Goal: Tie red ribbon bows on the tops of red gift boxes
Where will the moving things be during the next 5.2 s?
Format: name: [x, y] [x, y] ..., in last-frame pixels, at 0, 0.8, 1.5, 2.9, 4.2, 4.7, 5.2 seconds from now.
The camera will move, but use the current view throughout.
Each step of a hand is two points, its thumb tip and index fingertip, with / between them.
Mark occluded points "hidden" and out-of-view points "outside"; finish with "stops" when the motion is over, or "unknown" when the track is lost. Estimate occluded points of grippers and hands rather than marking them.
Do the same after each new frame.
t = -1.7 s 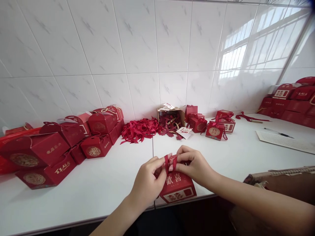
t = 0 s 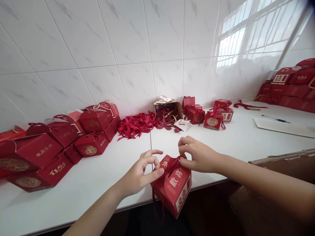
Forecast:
red gift box: [172, 186] [159, 179] [157, 181] [182, 155] [211, 128] stops
red ribbon bow: [171, 166] [162, 165] [158, 163] hidden [212, 117] stops
long red ribbon: hidden hidden hidden hidden [164, 167] [168, 166] [181, 175]
red gift box: hidden hidden hidden [76, 158] [76, 158] [104, 163] [161, 180]
left hand: [163, 168]/[157, 175] [143, 164]/[141, 170] [153, 165]/[157, 166] [141, 157]/[140, 156] [105, 147]/[97, 137] [100, 164]/[96, 154] [154, 179]/[158, 152]
right hand: [182, 159]/[186, 162] [186, 168]/[191, 168] [164, 167]/[158, 165] [182, 155]/[174, 148] [167, 159]/[172, 165] [171, 152]/[177, 160] [173, 164]/[181, 171]

